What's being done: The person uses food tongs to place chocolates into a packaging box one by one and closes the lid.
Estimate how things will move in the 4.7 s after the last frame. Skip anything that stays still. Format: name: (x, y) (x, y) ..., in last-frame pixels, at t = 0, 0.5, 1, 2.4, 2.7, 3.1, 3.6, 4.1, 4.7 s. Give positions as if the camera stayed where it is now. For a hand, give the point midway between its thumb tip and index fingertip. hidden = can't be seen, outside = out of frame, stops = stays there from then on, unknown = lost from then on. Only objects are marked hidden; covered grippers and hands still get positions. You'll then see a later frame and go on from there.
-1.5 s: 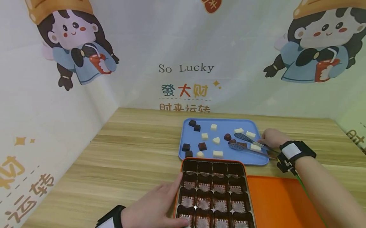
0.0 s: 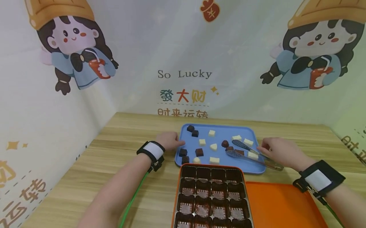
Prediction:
metal food tongs: (253, 155) (250, 152) (252, 152) (260, 139) (268, 146) (270, 151) (267, 150) (225, 155) (203, 167)
white rectangular chocolate: (253, 155) (253, 155) (253, 155) (253, 155) (253, 155) (252, 155) (246, 150) (201, 157) (186, 172)
left hand: (176, 141) (174, 141) (183, 165) (183, 176) stops
right hand: (250, 149) (245, 153) (245, 155) (253, 142) (259, 149) (262, 155) (258, 153) (224, 158) (204, 166)

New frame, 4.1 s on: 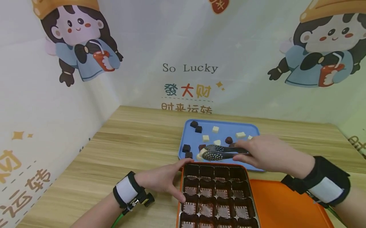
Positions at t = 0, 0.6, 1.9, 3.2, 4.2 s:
metal food tongs: (230, 152) (207, 163) (242, 136) (233, 146) (215, 170)
white rectangular chocolate: (205, 153) (190, 168) (191, 178) stops
white rectangular chocolate: (218, 157) (218, 157) (218, 157) (210, 148) hidden
right hand: (229, 155) (208, 162) (238, 142) (231, 148) (215, 166)

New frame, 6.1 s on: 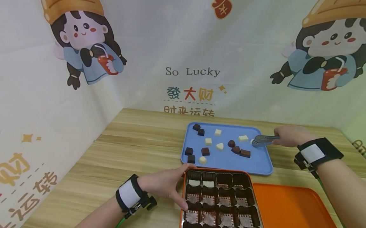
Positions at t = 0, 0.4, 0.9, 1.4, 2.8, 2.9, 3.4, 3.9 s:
metal food tongs: (271, 139) (272, 139) (267, 138) (244, 165) (246, 151) (253, 139) (258, 130) (258, 133)
white rectangular chocolate: (254, 142) (254, 141) (244, 139) (224, 171) (223, 180) stops
right hand: (264, 140) (264, 140) (260, 141) (240, 163) (241, 150) (247, 142) (250, 129) (249, 132)

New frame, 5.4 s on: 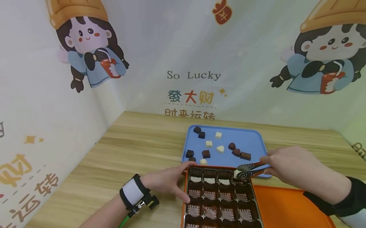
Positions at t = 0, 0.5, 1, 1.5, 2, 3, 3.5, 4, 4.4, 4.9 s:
metal food tongs: (259, 168) (246, 178) (247, 175) (254, 166) (268, 148) (265, 151) (245, 157) (213, 176) (202, 182) (201, 184)
white rectangular chocolate: (238, 174) (238, 180) (239, 182) stops
brown rectangular chocolate: (245, 156) (245, 156) (245, 156) (245, 156) (245, 156) (244, 155) (222, 161) (193, 186) (194, 190) (194, 191)
right hand: (253, 168) (249, 168) (244, 172) (248, 168) (259, 151) (256, 151) (240, 158) (213, 174) (205, 174) (203, 178)

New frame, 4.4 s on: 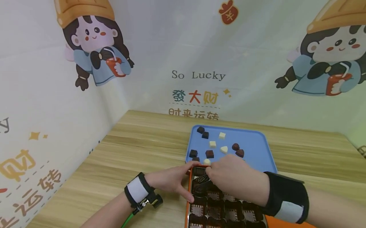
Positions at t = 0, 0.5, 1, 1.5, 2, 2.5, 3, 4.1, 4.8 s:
metal food tongs: (206, 181) (205, 183) (236, 148) (262, 148) (259, 152) (261, 150) (258, 161) (222, 188) (223, 184)
brown heart-shaped chocolate: (240, 153) (240, 153) (240, 153) (240, 153) (240, 153) (241, 152) (235, 159) (213, 192) (213, 193)
right hand: (209, 174) (207, 178) (233, 149) (256, 150) (253, 153) (256, 153) (252, 163) (222, 181) (224, 181)

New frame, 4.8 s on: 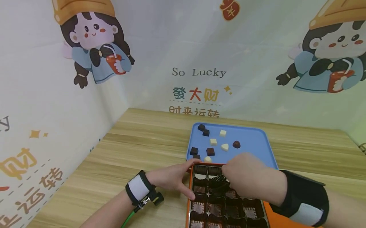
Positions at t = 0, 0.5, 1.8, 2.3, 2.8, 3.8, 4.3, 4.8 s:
metal food tongs: (224, 181) (253, 143) (252, 143) (257, 145) (262, 149) (255, 155) (256, 155) hidden
round brown chocolate: (236, 144) hidden (237, 143) (243, 163) (243, 163) (235, 157) (236, 156) (239, 160)
right hand: (225, 178) (248, 147) (247, 144) (251, 146) (254, 150) (249, 153) (248, 155) unknown

